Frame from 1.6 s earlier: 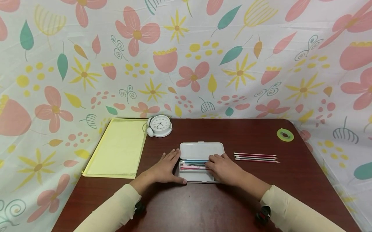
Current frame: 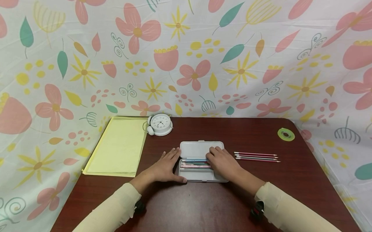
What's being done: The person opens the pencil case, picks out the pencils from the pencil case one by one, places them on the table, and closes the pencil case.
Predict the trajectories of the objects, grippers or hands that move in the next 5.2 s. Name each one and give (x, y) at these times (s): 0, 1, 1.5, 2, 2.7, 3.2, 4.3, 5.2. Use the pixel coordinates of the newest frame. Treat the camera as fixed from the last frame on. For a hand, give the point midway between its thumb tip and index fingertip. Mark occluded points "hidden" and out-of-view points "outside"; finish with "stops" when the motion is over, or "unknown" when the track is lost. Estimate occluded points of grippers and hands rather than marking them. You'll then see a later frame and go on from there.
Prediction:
blue pencil: (201, 160) (202, 160) (201, 159) (201, 159) (201, 158) (212, 156) (250, 155) (258, 161)
right hand: (214, 161) (215, 160) (212, 160) (205, 160) (202, 160) (212, 158) (248, 155) (255, 161)

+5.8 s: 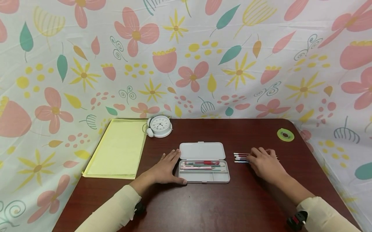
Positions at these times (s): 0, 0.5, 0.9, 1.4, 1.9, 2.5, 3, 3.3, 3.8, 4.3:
right hand: (255, 162) (247, 158) (228, 160) (217, 167) (220, 168) (224, 164) (223, 163) (222, 162) (211, 162) (199, 161)

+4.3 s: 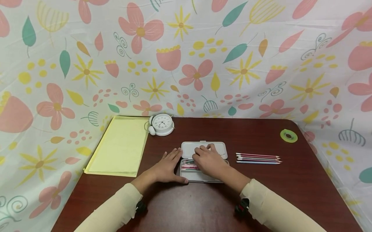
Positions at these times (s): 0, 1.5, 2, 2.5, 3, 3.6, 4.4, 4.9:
teal pencil: (203, 159) (234, 153) (256, 158) (259, 164) stops
right hand: (201, 161) (232, 155) (254, 160) (258, 165) (258, 164) (254, 164) (223, 170) (221, 172)

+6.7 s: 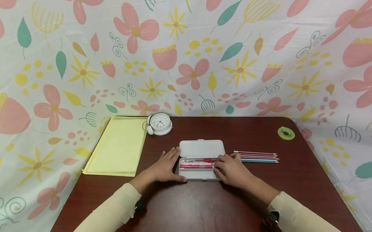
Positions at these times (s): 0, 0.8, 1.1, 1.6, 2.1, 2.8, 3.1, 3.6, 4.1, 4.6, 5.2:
green pencil: (202, 168) (202, 168) (202, 167) (202, 163) (200, 160) (209, 155) (218, 153) (240, 150) (257, 157) (258, 162) (258, 163)
right hand: (221, 170) (220, 169) (216, 167) (203, 164) (195, 164) (206, 158) (214, 155) (233, 152) (249, 158) (253, 163) (253, 164)

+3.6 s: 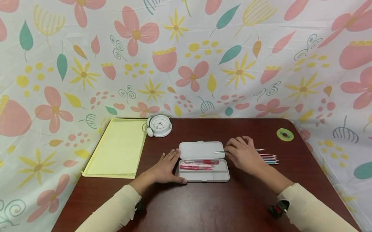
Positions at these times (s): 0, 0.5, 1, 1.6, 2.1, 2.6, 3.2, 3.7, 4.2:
green pencil: (239, 151) (256, 158) (258, 163) stops
right hand: (232, 153) (249, 159) (253, 164) (252, 165) (228, 169) (225, 171) (223, 147) (222, 142) (229, 159)

